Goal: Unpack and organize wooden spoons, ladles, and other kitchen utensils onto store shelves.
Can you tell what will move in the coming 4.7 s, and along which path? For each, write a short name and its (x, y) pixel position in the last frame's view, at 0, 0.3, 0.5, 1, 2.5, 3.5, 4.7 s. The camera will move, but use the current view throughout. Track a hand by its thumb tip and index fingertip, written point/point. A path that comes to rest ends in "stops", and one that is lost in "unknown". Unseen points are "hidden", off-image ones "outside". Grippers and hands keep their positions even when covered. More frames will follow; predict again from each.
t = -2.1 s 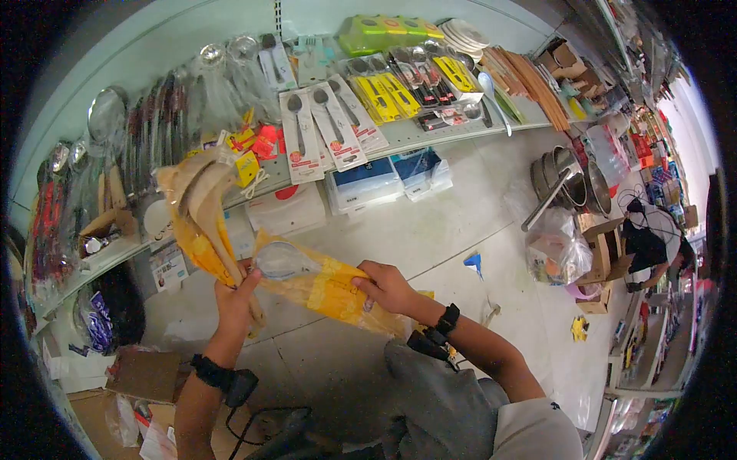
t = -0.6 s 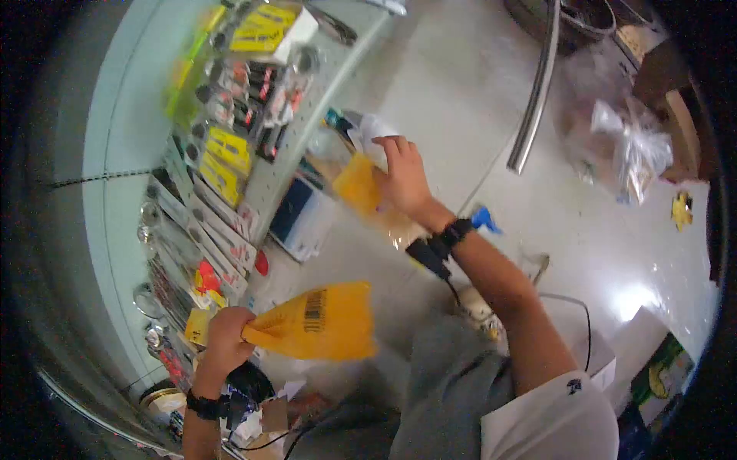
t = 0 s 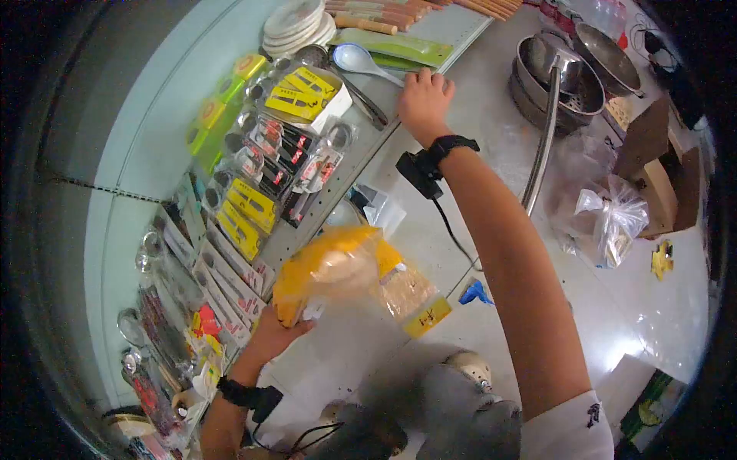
bunch of wooden ladles in yellow wrappers: (322, 269) (326, 271) (336, 284) (350, 340) (332, 316) stops
white ladle in yellow wrapper: (389, 270) (389, 270) (389, 270) (389, 270) (355, 307) (379, 87) (378, 78)
white ladle with blue rim: (371, 66) (364, 77) (376, 129) (356, 249) (236, 323) outside (367, 31)
left hand: (311, 320)/(300, 315) (316, 320)/(304, 316) (322, 328)/(312, 325) (330, 356)/(322, 348) (281, 295)/(309, 278) (357, 57)/(355, 66) (379, 97)/(371, 85)
right hand: (404, 90)/(411, 74) (398, 90)/(406, 84) (400, 173)/(402, 166) (399, 268)/(402, 256) (313, 318)/(324, 281) (383, 60)/(406, 66) (382, 69)/(374, 48)

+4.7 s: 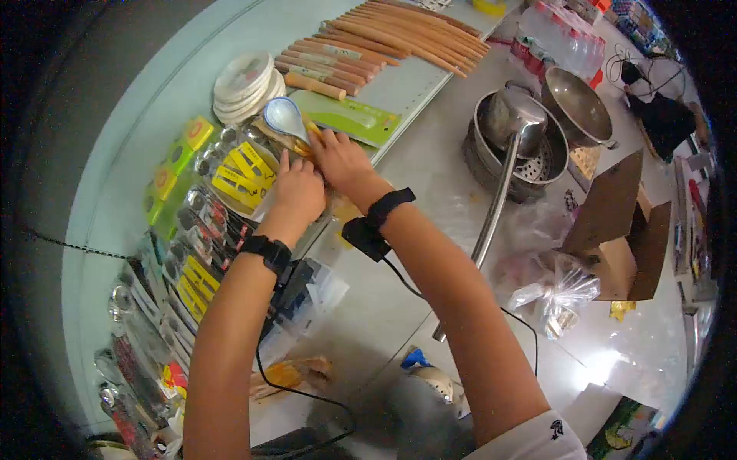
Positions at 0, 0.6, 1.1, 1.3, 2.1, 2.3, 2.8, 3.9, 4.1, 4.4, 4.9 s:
metal spoon in red and black packet: (262, 278) (262, 278) (262, 278) (262, 278) (262, 278) (262, 278) (262, 278) (262, 278) (262, 278) (262, 278) (344, 292)
left hand: (318, 185)/(311, 169) (316, 213)/(307, 176) (309, 217)/(308, 178) (305, 213)/(311, 186) (312, 203)/(315, 192) (309, 204)/(313, 193) (306, 204)/(316, 197) (267, 250)/(267, 230) (241, 291)/(239, 270) (223, 309)/(214, 284) (242, 324)/(232, 302)
right hand: (322, 153)/(315, 128) (324, 161)/(317, 134) (335, 152)/(329, 125) (334, 152)/(332, 125) (333, 160)/(328, 131) (326, 157)/(322, 129) (326, 150)/(325, 123) (328, 174)/(326, 149) (316, 205)/(313, 188) (335, 288)/(322, 269) (339, 266)/(330, 246)

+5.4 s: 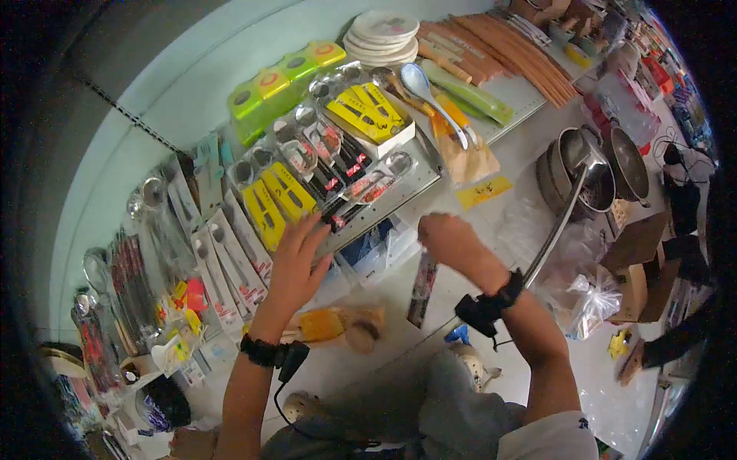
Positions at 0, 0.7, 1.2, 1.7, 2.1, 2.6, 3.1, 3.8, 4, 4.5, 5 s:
bunch of wooden ladles in yellow wrappers: (325, 325) (325, 325) (325, 325) (320, 330) (330, 332) (332, 343) (359, 351) (405, 362) stops
metal spoon in red and black packet: (424, 282) (368, 180) (358, 200) stops
large translucent plastic bag: hidden (644, 299) (644, 299) (644, 299) (644, 299) (644, 299) (657, 305) (681, 253) (671, 258) (648, 239) (665, 255)
left hand: (326, 254)/(325, 226) (351, 260)/(345, 226) (322, 320)/(329, 307) (308, 327)/(312, 307) (319, 326)/(324, 304) (339, 314)/(347, 287) (675, 252)/(672, 197) (608, 188)/(616, 140) (562, 226)/(576, 170) (468, 203)/(465, 153) (462, 161)/(455, 111)
right hand: (425, 234)/(427, 229) (397, 161)/(402, 139) (359, 324)/(346, 299) (358, 330)/(346, 308) (364, 332)/(351, 311) (353, 337)/(341, 308) (457, 254)/(464, 229) (589, 294)/(585, 278) (590, 303)/(586, 289) (586, 303)/(581, 291) (587, 305)/(584, 294)

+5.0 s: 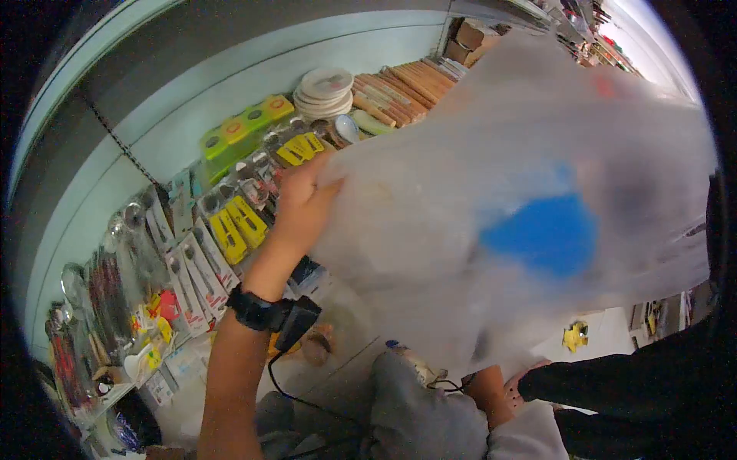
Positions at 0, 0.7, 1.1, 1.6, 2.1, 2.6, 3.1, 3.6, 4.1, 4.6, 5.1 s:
bunch of wooden ladles in yellow wrappers: (302, 345) (207, 341) (235, 340) (248, 346) (242, 351) (230, 347) (206, 333) (213, 323) (227, 315) (211, 308) (193, 298)
large translucent plastic bag: (507, 207) (533, 306) (533, 306) hidden hidden hidden hidden hidden hidden hidden hidden
left hand: (338, 175)/(335, 149) (228, 298)/(236, 296) (252, 356)/(253, 342) (269, 363)/(268, 344) (273, 370)/(275, 347) (285, 366)/(287, 357) (264, 350)/(267, 336) (262, 345)/(265, 335) (258, 342)/(260, 329) (259, 348)/(258, 331) (242, 337)/(243, 327)
right hand: (506, 291)/(501, 283) (272, 326)/(279, 332) (295, 348)/(290, 328) (304, 349)/(276, 344) (291, 325)/(269, 329) (257, 320)/(231, 311) (237, 286)/(224, 262) (232, 281)/(226, 260) (223, 277)/(224, 257) (208, 278)/(202, 254) (203, 276)/(195, 236)

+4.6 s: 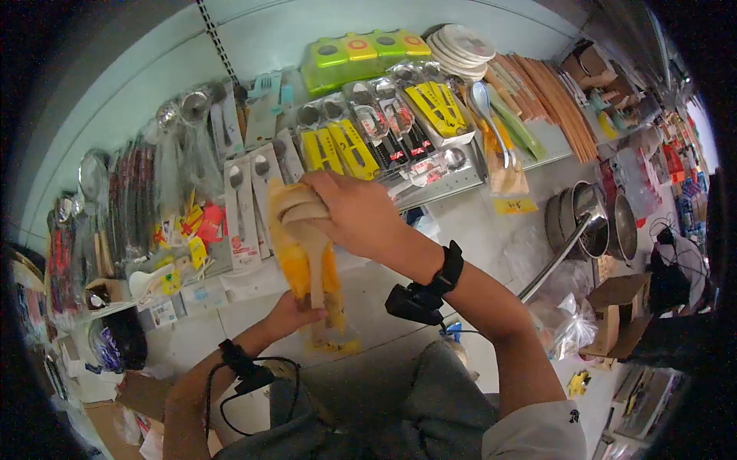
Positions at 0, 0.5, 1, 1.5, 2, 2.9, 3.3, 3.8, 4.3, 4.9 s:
bunch of wooden ladles in yellow wrappers: (309, 259) (286, 238) (234, 178) (202, 206) (449, 125) (509, 75) (503, 75) (514, 88) stops
left hand: (325, 310)/(327, 288) (310, 294)/(313, 280) (296, 232)/(296, 215) (279, 228)/(279, 208) (427, 199)/(437, 180) (486, 139)/(485, 138) (501, 141)/(503, 142) (514, 132)/(517, 133) (494, 179)/(499, 172) (501, 193)/(505, 184)
right hand: (309, 214)/(311, 178) (305, 210)/(312, 149) (289, 266)/(296, 226) (282, 256)/(292, 209) (511, 192)/(524, 163) (529, 95)/(535, 96) (519, 91)/(530, 90) (556, 121)/(564, 112) (527, 141)/(536, 132) (530, 226)/(538, 213)

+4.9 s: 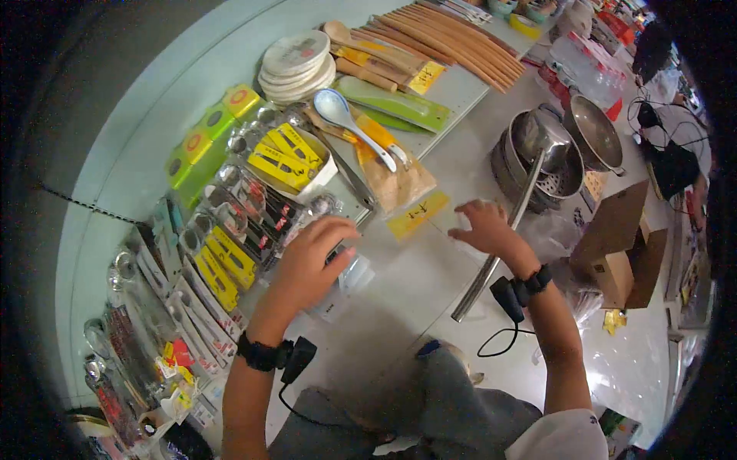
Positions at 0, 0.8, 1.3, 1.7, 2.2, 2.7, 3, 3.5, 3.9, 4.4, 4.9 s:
white ladle in yellow wrapper: (380, 158) (374, 149) (373, 152) (373, 152) (373, 152) (373, 152) (373, 152) (373, 152) (373, 152) (360, 164) (377, 146)
white ladle with blue rim: (351, 125) (351, 125) (351, 125) (351, 125) (351, 125) (351, 125) (351, 125) (351, 125) (351, 125) (337, 139) (352, 115)
ladles in green card packaging: (393, 106) (393, 106) (393, 106) (393, 106) (393, 106) (393, 89) (396, 76) (387, 73) (266, 119) (254, 164) (260, 165)
left hand: (349, 247)/(353, 231) (344, 217)/(353, 204) (383, 163)/(384, 150) (360, 120)/(353, 93) (425, 184)/(431, 155) (407, 143)/(407, 133) (393, 139)/(390, 134) (373, 64)/(379, 67) (264, 108)/(246, 110) (235, 147)/(236, 149) (245, 148)/(239, 151)
right hand: (451, 222)/(458, 197) (399, 196)/(403, 210) (396, 86)/(390, 86) (396, 59)/(394, 58) (418, 125)/(417, 99) (421, 110)/(411, 93) (455, 98)/(448, 91) (446, 129)/(429, 109) (402, 142)/(401, 103) (353, 150)/(354, 109) (366, 126)/(364, 86)

